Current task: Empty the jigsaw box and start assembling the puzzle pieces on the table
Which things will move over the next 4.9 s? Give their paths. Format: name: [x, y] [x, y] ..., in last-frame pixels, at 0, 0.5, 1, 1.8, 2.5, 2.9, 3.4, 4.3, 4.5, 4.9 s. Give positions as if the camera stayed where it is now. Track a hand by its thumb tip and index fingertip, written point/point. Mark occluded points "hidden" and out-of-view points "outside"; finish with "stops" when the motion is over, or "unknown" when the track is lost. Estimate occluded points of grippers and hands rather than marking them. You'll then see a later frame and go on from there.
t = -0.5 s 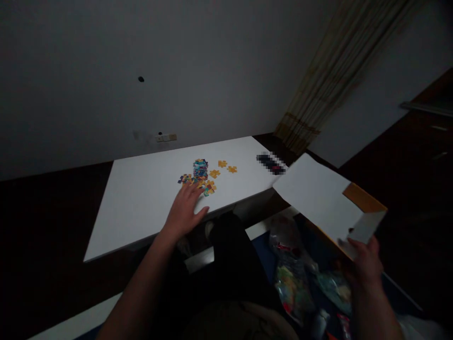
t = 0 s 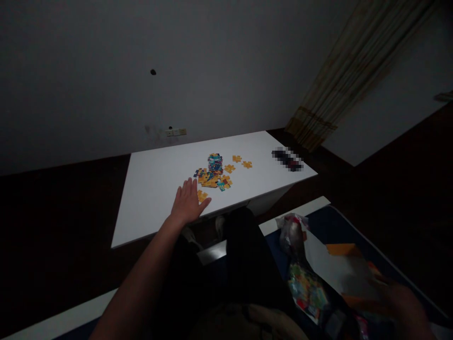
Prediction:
teal jigsaw piece: hidden hidden hidden hidden hidden hidden [207, 159] [199, 152] [200, 153] [204, 156]
left hand: [208, 198]/[197, 180] [207, 189]/[196, 168] [207, 184]/[205, 161] [199, 163]/[202, 163] [200, 163]/[201, 162] [202, 163]/[203, 162] [207, 162]/[205, 157] [201, 157]/[195, 157] [202, 158]/[196, 158] [206, 161]/[200, 161]

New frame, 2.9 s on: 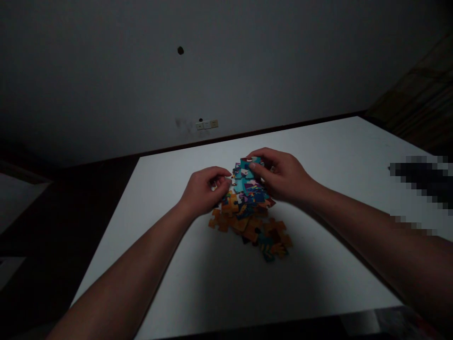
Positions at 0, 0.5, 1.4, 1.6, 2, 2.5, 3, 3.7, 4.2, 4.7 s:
teal jigsaw piece: hidden [239, 175] [224, 162] [227, 164] [233, 169] stops
light turquoise jigsaw piece: hidden [251, 195] [251, 188] [250, 183] [246, 181] stops
left hand: [229, 181]/[231, 178] [238, 182]/[235, 170] [227, 172]/[217, 171] [230, 175]/[219, 172] [236, 181]/[226, 177] stops
right hand: [249, 166]/[244, 163] [241, 181]/[234, 169] [254, 187]/[241, 179] [253, 184]/[242, 172] [247, 181]/[242, 168] [245, 177]/[244, 171] stops

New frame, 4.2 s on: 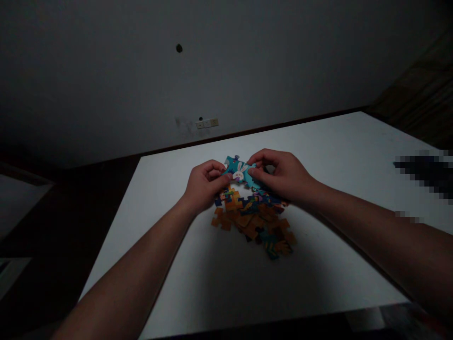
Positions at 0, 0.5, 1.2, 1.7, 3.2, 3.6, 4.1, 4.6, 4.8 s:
pile of colourful jigsaw pieces: [251, 213] [251, 213] [251, 213] [251, 213] [256, 209] [257, 207] [259, 205] [257, 200] [260, 198]
teal jigsaw piece: [232, 166] [232, 166] [234, 166] [237, 176] hidden hidden hidden hidden hidden
light turquoise jigsaw piece: [248, 177] [249, 177] [249, 177] [259, 187] hidden hidden hidden hidden hidden
left hand: [238, 177]/[225, 174] [237, 178]/[225, 174] [237, 179]/[225, 175] [237, 185]/[232, 178] [250, 215]/[252, 180] [248, 198]/[250, 191] [248, 201]/[250, 182] [248, 206]/[256, 186] [239, 198]/[252, 184]
right hand: [246, 174]/[246, 168] [246, 173]/[246, 168] [247, 174]/[245, 170] [256, 175]/[249, 180] [260, 159]/[256, 158] [259, 168]/[249, 162] [258, 165]/[253, 168] [255, 193]/[246, 171] [265, 184]/[257, 166]

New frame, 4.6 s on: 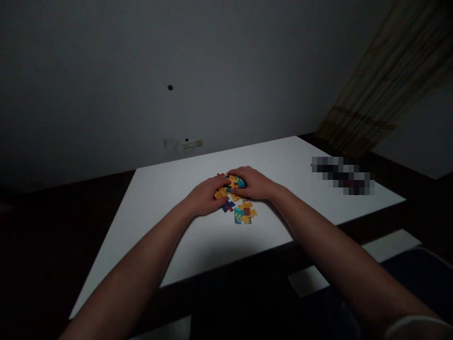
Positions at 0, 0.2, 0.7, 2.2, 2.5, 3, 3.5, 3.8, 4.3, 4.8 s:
left hand: [227, 200]/[233, 185] [221, 194]/[230, 183] [210, 176]/[214, 169] [230, 204]/[228, 182] [224, 191]/[227, 181] [215, 186]/[219, 175] [230, 200]/[228, 180] [227, 194]/[225, 182] [230, 198]/[228, 185] [223, 186]/[223, 181]
right hand: [232, 191]/[225, 176] [239, 183]/[233, 171] [244, 165]/[248, 161] [233, 198]/[226, 184] [237, 184]/[231, 175] [248, 174]/[240, 169] [244, 213]/[229, 182] [236, 200]/[228, 183] [245, 176]/[241, 173] [251, 164]/[247, 163]

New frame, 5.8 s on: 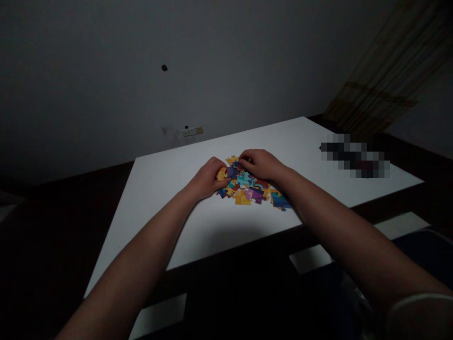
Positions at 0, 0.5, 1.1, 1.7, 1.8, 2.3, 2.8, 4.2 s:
left hand: [228, 179]/[226, 173] [218, 163]/[216, 155] [202, 148]/[199, 150] [197, 144]/[198, 149] [193, 142]/[195, 148] [168, 137]/[185, 150] [195, 142]/[198, 150] [224, 164]/[226, 157]
right hand: [239, 162]/[238, 164] [247, 136]/[249, 150] [264, 121]/[258, 136] [246, 139]/[246, 149] [245, 140]/[245, 151] [240, 153]/[241, 157] [238, 181]/[233, 165] [236, 158]/[237, 155]

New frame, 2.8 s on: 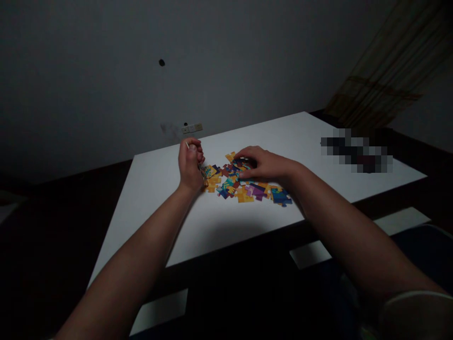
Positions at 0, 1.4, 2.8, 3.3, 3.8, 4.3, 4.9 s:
left hand: [193, 138]/[197, 147] [223, 161]/[226, 153] [222, 168]/[227, 159] [235, 180]/[236, 169] [236, 198]/[234, 166] [237, 184]/[238, 162] [232, 203]/[232, 163]
right hand: [238, 178]/[232, 161] [236, 154]/[236, 151] [244, 154]/[240, 153] [245, 156]/[239, 154] [247, 155]/[249, 153] [238, 158]/[235, 162] [233, 163]/[233, 165]

